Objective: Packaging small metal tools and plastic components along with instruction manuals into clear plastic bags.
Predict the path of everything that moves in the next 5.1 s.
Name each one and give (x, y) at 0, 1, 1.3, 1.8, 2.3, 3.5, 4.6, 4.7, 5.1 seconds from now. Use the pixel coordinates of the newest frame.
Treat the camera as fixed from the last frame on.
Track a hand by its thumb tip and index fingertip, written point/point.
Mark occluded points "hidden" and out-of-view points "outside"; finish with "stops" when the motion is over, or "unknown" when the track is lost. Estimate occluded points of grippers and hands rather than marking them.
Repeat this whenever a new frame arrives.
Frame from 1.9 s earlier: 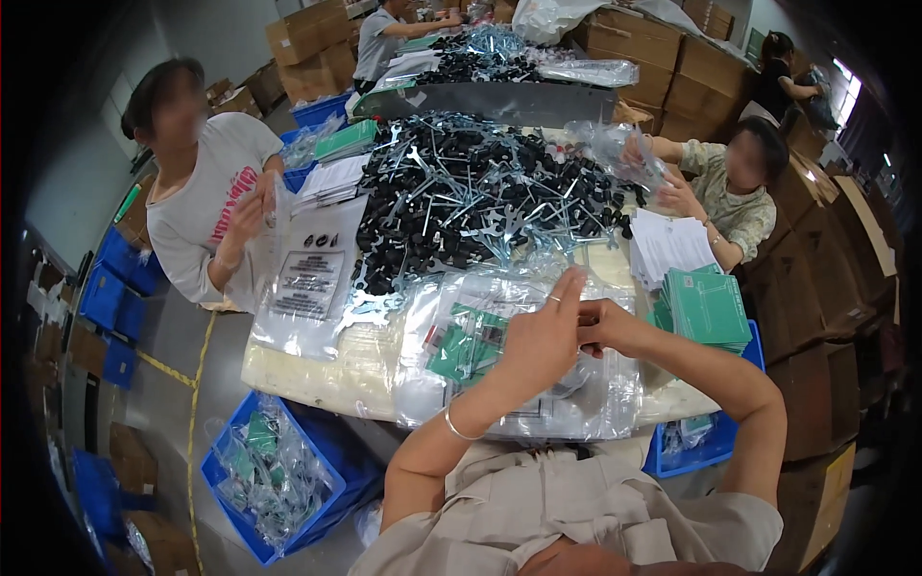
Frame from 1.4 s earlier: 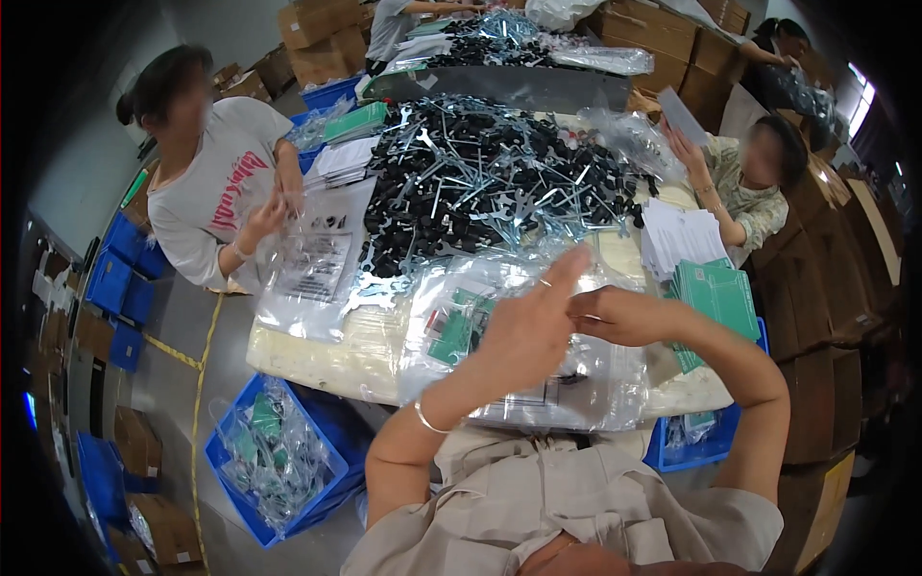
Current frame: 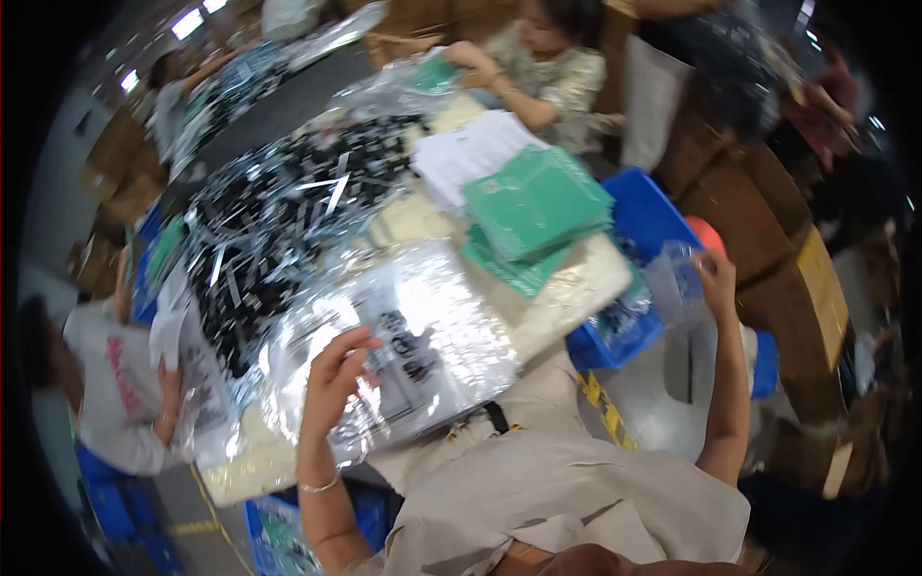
clear plastic bag with green manual and parts: (674, 284) (656, 273) stops
clear plastic bag with printed warning: (396, 346) (390, 347) (397, 343) (394, 347) (357, 352) (377, 351) (366, 360) (363, 356) (348, 355)
green instruction manual: (536, 199) (536, 199) (536, 199) (536, 199) (536, 199) (536, 203) (492, 222) (456, 271) (423, 330)
left hand: (362, 355)/(368, 332) (413, 357)/(411, 355) (414, 361)/(397, 345) (379, 371)/(382, 364) (374, 369)/(374, 374) (353, 367)/(360, 325) (383, 333)/(403, 325) (375, 323)/(408, 326) (399, 338)/(407, 333)
right hand: (691, 265)/(692, 264) (417, 344)/(420, 345) (410, 352)/(412, 353) (374, 371)/(391, 364) (396, 377)/(413, 375) (526, 249)/(526, 215) (527, 241)/(520, 228) (496, 282)/(484, 269) (452, 379)/(432, 368)

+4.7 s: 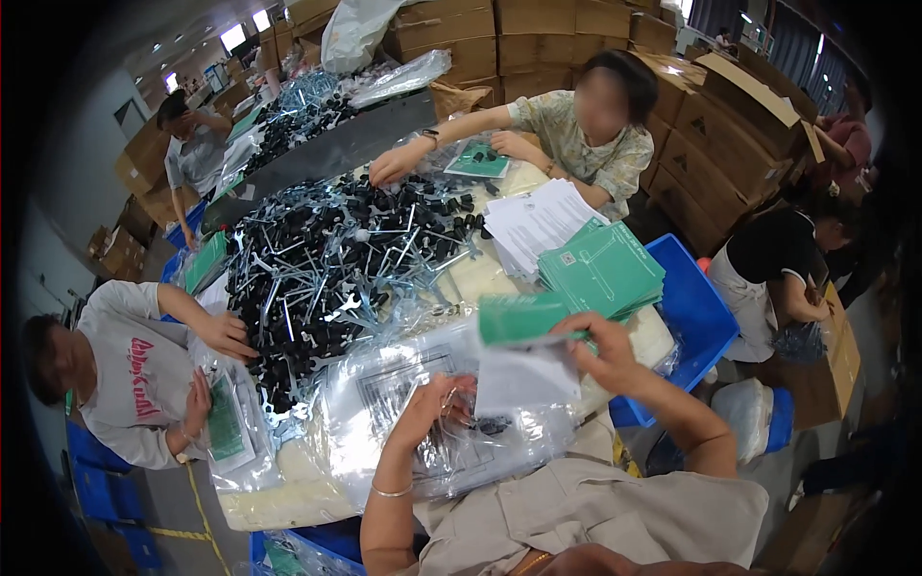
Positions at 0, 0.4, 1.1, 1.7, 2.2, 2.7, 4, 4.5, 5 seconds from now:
clear plastic bag with printed warning: (429, 408) (413, 405) (417, 401) (451, 409) (462, 420) (470, 415) (433, 440) (399, 425) (362, 454)
green instruction manual: (530, 334) (488, 386) (483, 383) (389, 372) (405, 371) (420, 362) (438, 400) (489, 392) (404, 421)
white instruction sheet: (536, 225) (536, 225) (534, 233) (513, 295) (491, 318) (459, 367) (464, 395) (501, 383) (422, 412)
left hand: (441, 376)/(469, 380) (460, 391)/(467, 387) (456, 393)/(460, 386) (398, 370)/(404, 366) (394, 370)/(399, 367) (385, 367)/(397, 367) (373, 383)/(369, 359) (407, 407)/(402, 356) (358, 429)/(323, 374)
right hand: (568, 347)/(559, 335) (521, 434)/(502, 423) (529, 221)/(518, 202) (488, 246)/(493, 236) (481, 268)/(478, 262) (460, 325)/(459, 329) (497, 378)/(492, 369) (537, 358)/(535, 360) (407, 384)/(429, 390)

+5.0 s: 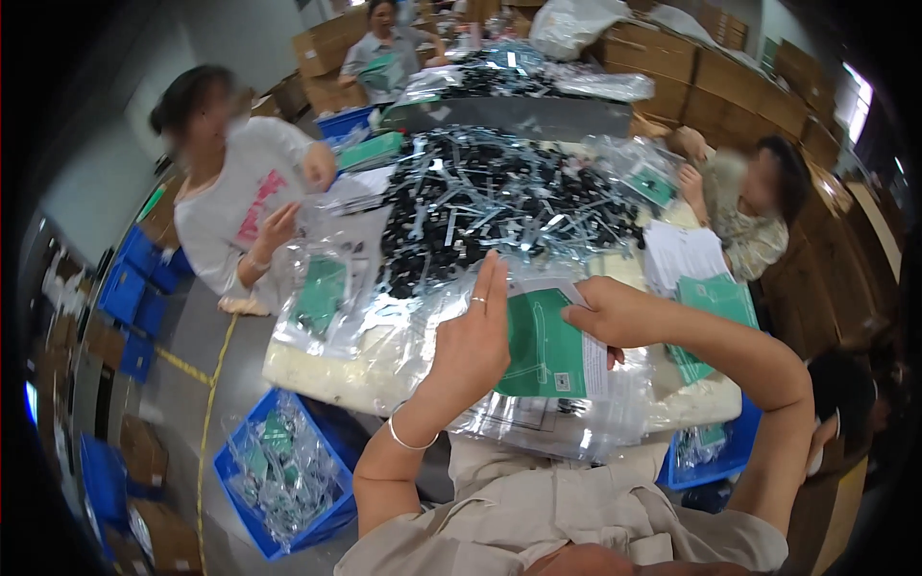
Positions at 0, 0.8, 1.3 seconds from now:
clear plastic bag with printed warning: (483, 353) (457, 361) (489, 352)
green instruction manual: (536, 343) (461, 358) (490, 358)
white instruction sheet: (569, 334) (529, 345) (509, 350)
left hand: (489, 331)/(496, 267) (516, 366)/(519, 296) (524, 360)/(527, 293)
right hand: (566, 308)/(574, 325) (524, 328)/(524, 328) (538, 346)/(536, 348)

